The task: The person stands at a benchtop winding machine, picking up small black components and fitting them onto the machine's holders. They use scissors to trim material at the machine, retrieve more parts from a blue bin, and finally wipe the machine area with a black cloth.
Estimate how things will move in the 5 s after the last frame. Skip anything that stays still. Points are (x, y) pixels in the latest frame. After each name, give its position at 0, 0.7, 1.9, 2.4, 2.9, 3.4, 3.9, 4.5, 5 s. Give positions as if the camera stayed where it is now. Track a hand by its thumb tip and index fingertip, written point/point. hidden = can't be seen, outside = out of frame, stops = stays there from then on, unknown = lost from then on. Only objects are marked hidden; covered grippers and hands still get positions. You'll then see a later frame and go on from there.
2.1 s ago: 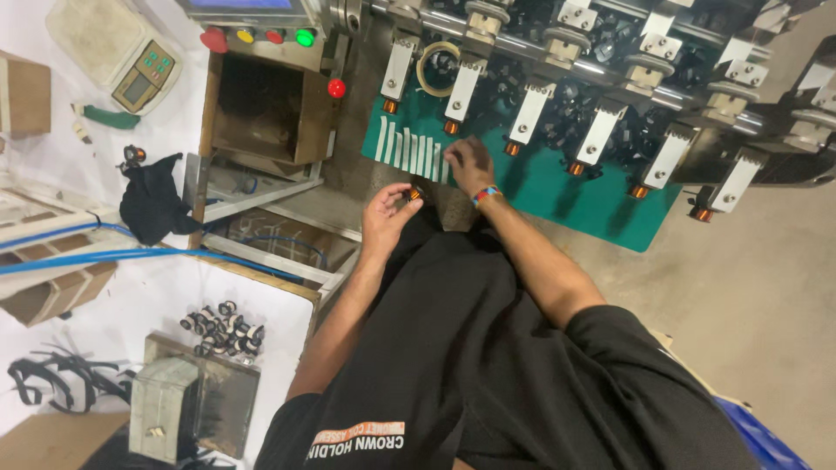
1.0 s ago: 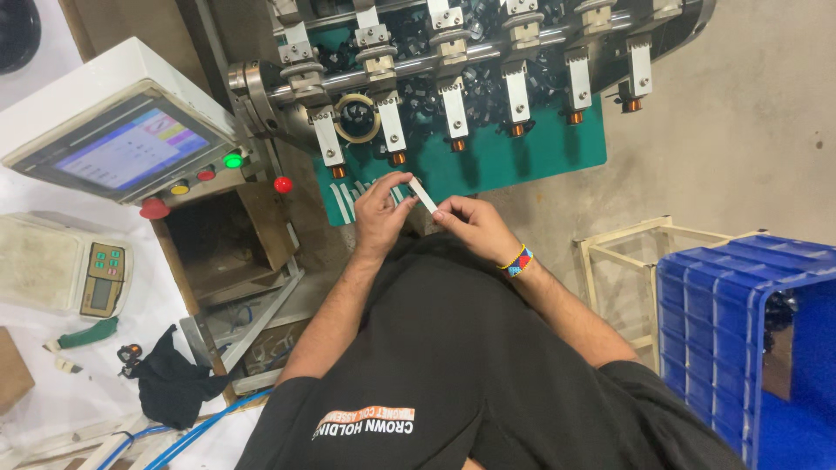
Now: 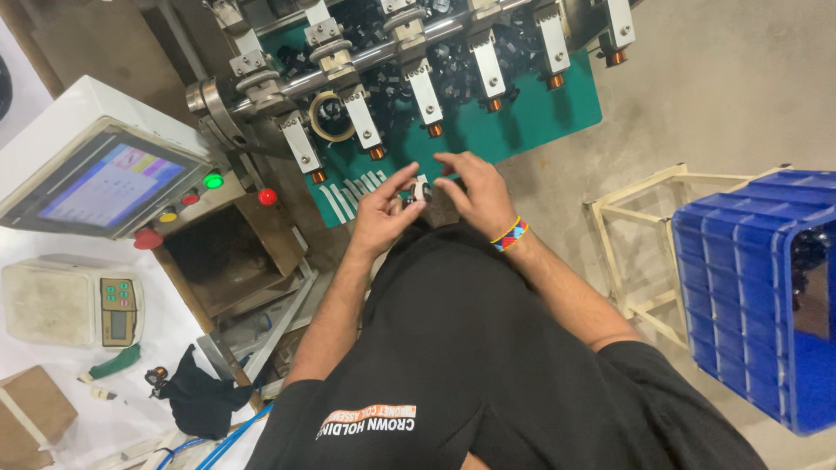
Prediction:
copper coil on black bobbin: (421, 192) (483, 161) hidden hidden hidden hidden hidden hidden hidden
black-handled scissors: hidden hidden hidden hidden hidden (616, 107) outside outside outside
left hand: (419, 206)/(411, 164) (482, 180)/(458, 131) (435, 238)/(426, 233) (404, 227)/(398, 220) (412, 212)/(411, 209) (506, 118)/(509, 119) outside outside outside
right hand: (442, 184)/(439, 167) (499, 167)/(492, 150) (490, 100)/(483, 92) (524, 26)/outside (525, 59)/(525, 43) (633, 126)/(615, 94) outside outside outside

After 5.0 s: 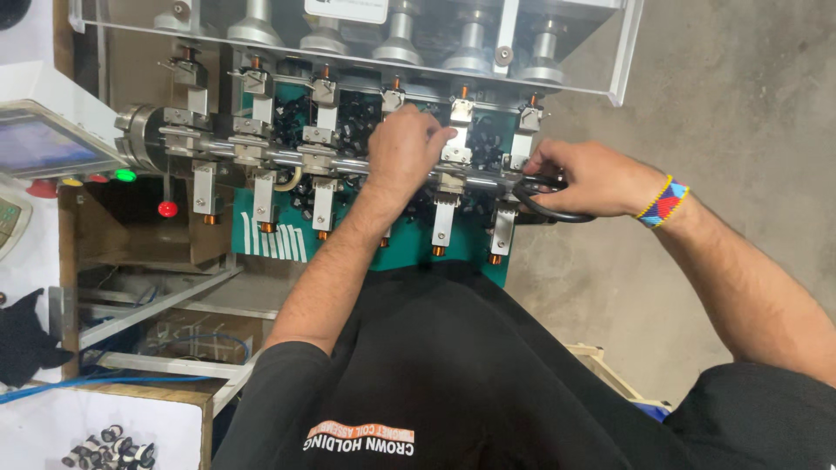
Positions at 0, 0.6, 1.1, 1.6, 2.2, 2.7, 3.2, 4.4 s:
black-handled scissors: (525, 188) (486, 179) (454, 172) (387, 165) (402, 174) (372, 176) (319, 157) (256, 155)
left hand: (450, 131)/(434, 134) (414, 111)/(396, 121) (415, 130)/(402, 133) (325, 106)/(311, 111) (309, 94)/(302, 89) (316, 107)/(310, 108) (279, 113)/(274, 116) (224, 98)/(218, 102)
right hand: (538, 200)/(537, 171) (498, 198)/(505, 162) (461, 184)/(467, 159) (392, 178)/(398, 144) (411, 190)/(414, 157) (378, 197)/(380, 159) (328, 165)/(332, 135) (262, 175)/(271, 144)

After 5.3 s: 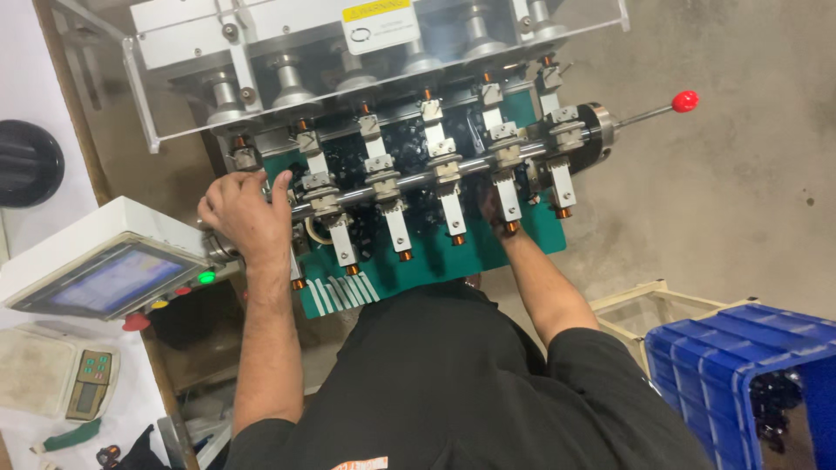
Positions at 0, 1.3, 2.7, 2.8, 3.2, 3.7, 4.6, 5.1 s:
roll of masking tape: (324, 226) (317, 230) (517, 290) (514, 286) (502, 293) (499, 284) (484, 289) (479, 298)
left hand: (290, 175)/(269, 176) (393, 340)/(384, 327) (493, 240)/(491, 228) (491, 240)/(490, 229) (485, 276)/(476, 253) (479, 244)/(472, 237) (471, 270)/(459, 243) (464, 247)/(458, 236)
right hand: (474, 178)/(483, 152) (349, 240)/(334, 227) (500, 272)/(490, 286) (497, 269)/(487, 284) (479, 297)/(480, 291) (480, 273)/(476, 289) (461, 286)/(462, 293) (464, 277)/(461, 297)

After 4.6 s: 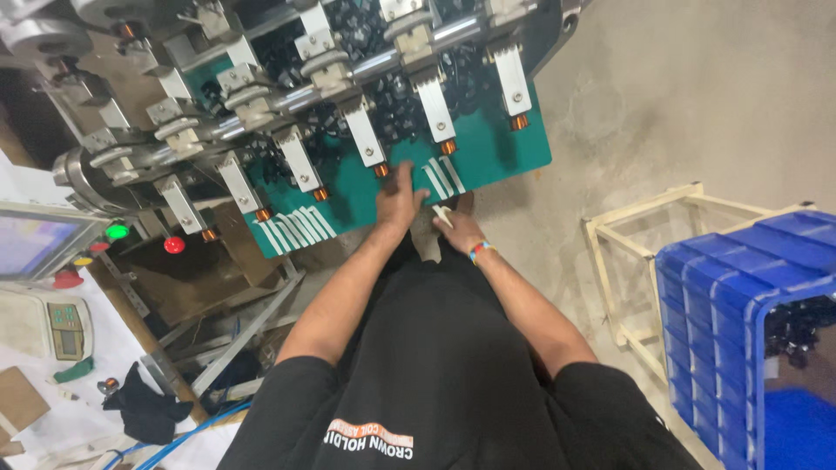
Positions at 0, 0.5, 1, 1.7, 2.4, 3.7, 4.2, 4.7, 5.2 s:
roll of masking tape: (444, 217) (442, 226) (434, 230) (426, 240) (417, 230) (397, 252) (388, 254) (379, 251) (387, 235)
left hand: (436, 192)/(419, 160) (425, 165)/(414, 152) (420, 176)/(414, 177) (413, 181)/(405, 175) (396, 171)/(388, 162) (382, 178)/(379, 168) (376, 206)/(370, 202) (383, 236)/(369, 216) (369, 218)/(353, 205)
right hand: (425, 212)/(430, 218) (431, 200)/(431, 223) (428, 210)/(419, 227) (417, 214)/(409, 229) (410, 206)/(405, 227) (395, 219)/(389, 234) (377, 242)/(374, 247) (364, 251)/(368, 248) (376, 249)/(377, 244)

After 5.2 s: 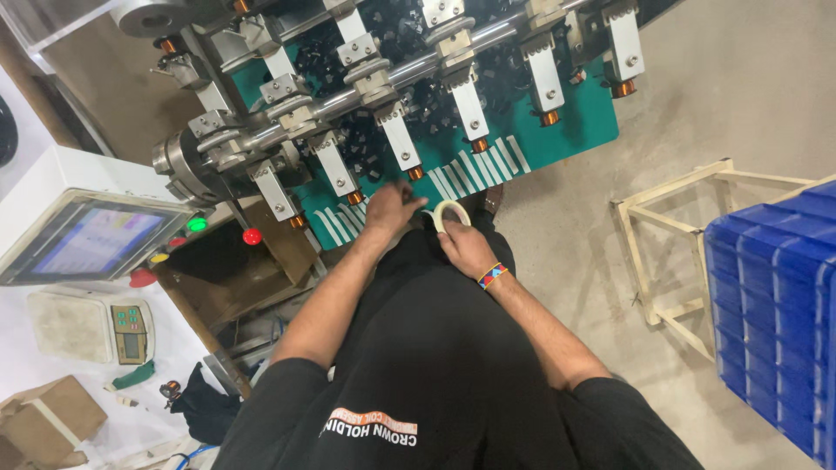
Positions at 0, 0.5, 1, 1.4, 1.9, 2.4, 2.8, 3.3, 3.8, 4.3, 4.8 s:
copper coil on black bobbin: (623, 89) (623, 89) (623, 89) (623, 89) (602, 83) (574, 175) (481, 216) (457, 190) (466, 189) (500, 183) (490, 195)
roll of masking tape: (451, 218) (362, 124) stops
strip of white tape: (519, 154) (519, 154) (519, 154) (519, 154) (519, 154) (519, 154) (519, 154) (519, 154) (519, 154) (527, 207) (505, 211)
left hand: (427, 203)/(409, 191) (416, 252)/(410, 245) (574, 153)/(612, 114) (584, 109)/(570, 115) (587, 100)/(588, 111) (561, 187)/(561, 160) (481, 220)/(480, 198) (460, 199)/(450, 180) (472, 193)/(447, 171) (496, 199)/(467, 161) (486, 208)/(484, 186)
right hand: (439, 233)/(438, 228) (372, 151)/(356, 134) (518, 187)/(505, 176) (586, 151)/(579, 144) (588, 93)/(573, 103) (561, 135)/(571, 164) (487, 185)/(509, 214) (469, 221)/(465, 237) (520, 141)/(516, 123) (514, 194)/(504, 184) (502, 202)/(497, 183)

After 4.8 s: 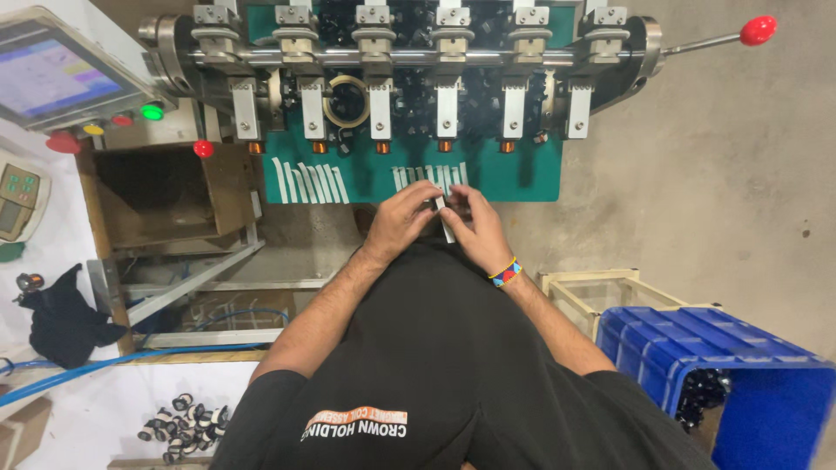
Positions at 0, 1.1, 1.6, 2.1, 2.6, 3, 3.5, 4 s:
copper coil on black bobbin: (438, 198) (449, 209) (514, 186) (515, 178) (517, 168) stops
copper coil on black bobbin: (508, 146) (508, 146) (508, 146) (508, 146) (467, 199) (419, 192) (424, 180) (437, 187)
strip of white tape: (464, 174) (464, 174) (464, 174) (464, 174) (464, 174) (464, 174) (464, 174) (446, 204)
left hand: (431, 212)/(436, 191) (437, 218)/(450, 199) (497, 164)/(513, 136) (465, 155)/(467, 163) (448, 210)/(455, 183) (414, 207)/(420, 182) (421, 194)/(417, 169) (433, 203)/(424, 177)
right hand: (446, 213)/(448, 196) (449, 226)/(453, 200) (503, 191)/(512, 177) (509, 182)/(509, 163) (474, 182)/(467, 212) (439, 194)/(429, 224) (454, 200)/(455, 191) (458, 199)/(456, 193)

